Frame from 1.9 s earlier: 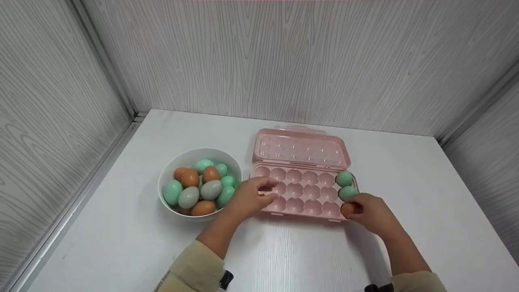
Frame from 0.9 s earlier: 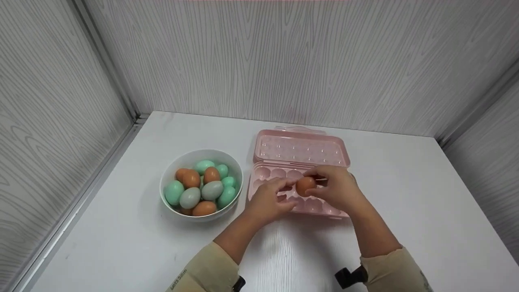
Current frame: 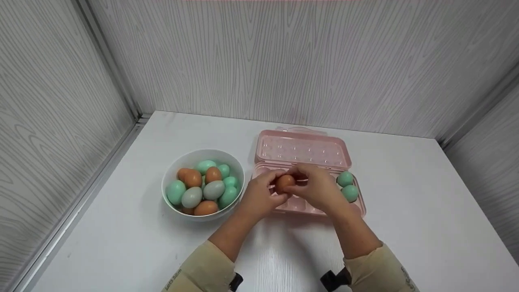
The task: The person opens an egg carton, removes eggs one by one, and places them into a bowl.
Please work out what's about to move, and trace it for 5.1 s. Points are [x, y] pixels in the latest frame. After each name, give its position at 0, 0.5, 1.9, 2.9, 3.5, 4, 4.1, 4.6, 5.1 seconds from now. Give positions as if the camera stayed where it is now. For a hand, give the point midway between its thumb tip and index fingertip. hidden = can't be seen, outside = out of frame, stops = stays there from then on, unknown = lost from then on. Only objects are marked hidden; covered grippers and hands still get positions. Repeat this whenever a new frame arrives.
brown egg: [285, 184] [263, 177] [229, 191] [228, 194] stops
left hand: [286, 179] [264, 171] [231, 184] [229, 182] [231, 173] [265, 169] [272, 170] [289, 182] [287, 186]
right hand: [281, 179] [288, 173] [294, 175] [297, 177] [308, 173] [340, 169] [346, 169] [355, 179] [344, 186]

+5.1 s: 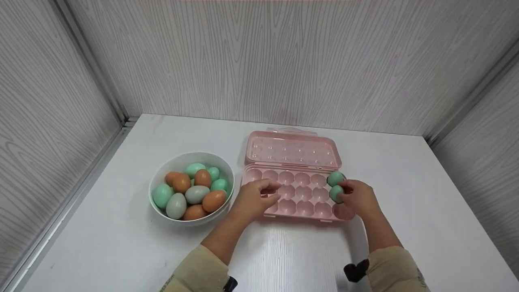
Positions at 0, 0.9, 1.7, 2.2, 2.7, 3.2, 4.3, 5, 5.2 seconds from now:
green egg: [337, 193] [338, 189] [320, 180] [294, 186] [282, 185] [262, 175] [226, 173] stops
left hand: [277, 188] [278, 189] [286, 186] [291, 182] [284, 180] [264, 169] [228, 169] [228, 174] [228, 174]
right hand: [335, 186] [334, 184] [316, 174] [290, 179] [277, 178] [273, 172] [278, 172] [281, 173] [281, 174]

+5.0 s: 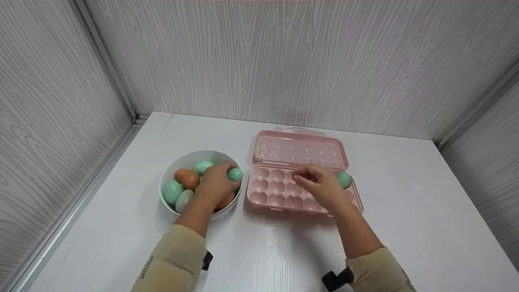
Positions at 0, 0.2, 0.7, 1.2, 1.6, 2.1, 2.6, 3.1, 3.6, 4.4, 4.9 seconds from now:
green egg: [343, 180] [343, 180] [343, 180] [343, 180] [343, 180] [343, 180] [343, 180] [341, 177] [340, 177] [341, 174] [327, 166]
left hand: [236, 172] [236, 172] [232, 168] [228, 166] [232, 159] [259, 159] [275, 167] [278, 173] [279, 174] [279, 175] [281, 172]
right hand: [289, 172] [290, 173] [290, 174] [295, 172] [309, 167] [335, 163] [347, 167] [341, 171] [335, 172] [336, 170] [324, 162]

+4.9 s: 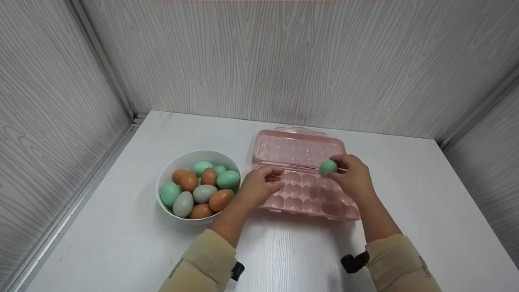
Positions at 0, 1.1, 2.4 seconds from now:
green egg: [328, 169] [288, 177] [220, 158]
left hand: [281, 173] [290, 171] [222, 152]
right hand: [324, 163] [283, 170] [292, 160]

